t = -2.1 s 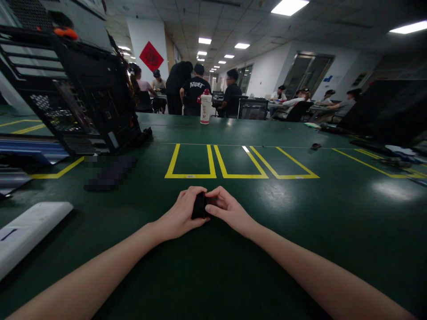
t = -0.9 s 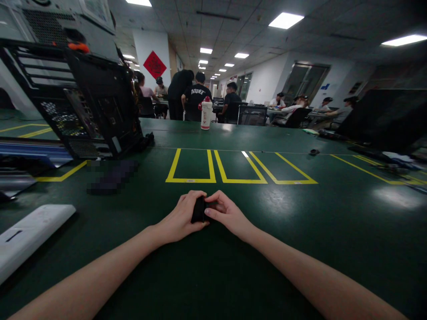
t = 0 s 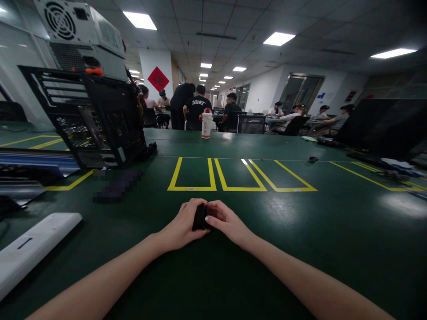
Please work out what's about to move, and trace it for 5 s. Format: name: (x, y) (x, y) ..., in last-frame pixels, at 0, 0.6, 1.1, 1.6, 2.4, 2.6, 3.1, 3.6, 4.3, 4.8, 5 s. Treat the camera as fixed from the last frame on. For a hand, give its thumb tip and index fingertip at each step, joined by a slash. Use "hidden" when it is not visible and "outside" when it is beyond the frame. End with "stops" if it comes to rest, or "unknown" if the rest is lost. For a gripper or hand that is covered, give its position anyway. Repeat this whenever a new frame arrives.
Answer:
right hand: (208, 219)/(206, 209) (208, 221)/(206, 208) (208, 219)/(206, 208) (208, 219)/(207, 208) (208, 229)/(208, 211) (209, 218)/(207, 210) (208, 220)/(208, 211) (208, 228)/(208, 209) (208, 224)/(208, 211) (207, 222)/(207, 210) (208, 220)/(207, 211)

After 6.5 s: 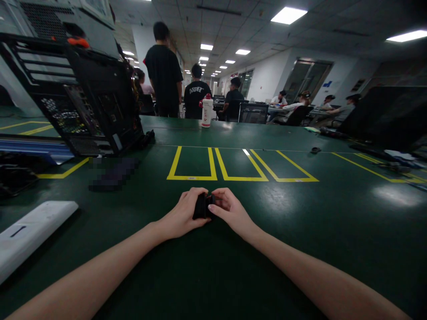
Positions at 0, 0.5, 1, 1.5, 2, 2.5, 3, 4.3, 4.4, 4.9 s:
right hand: (212, 206)/(214, 195) (207, 206)/(205, 198) (208, 210)/(206, 201) (209, 204)/(205, 198) (209, 204)/(208, 201) (209, 210)/(208, 201) (209, 207)/(206, 200) (209, 205)/(205, 197) (208, 208)/(206, 200) (208, 208)/(205, 196)

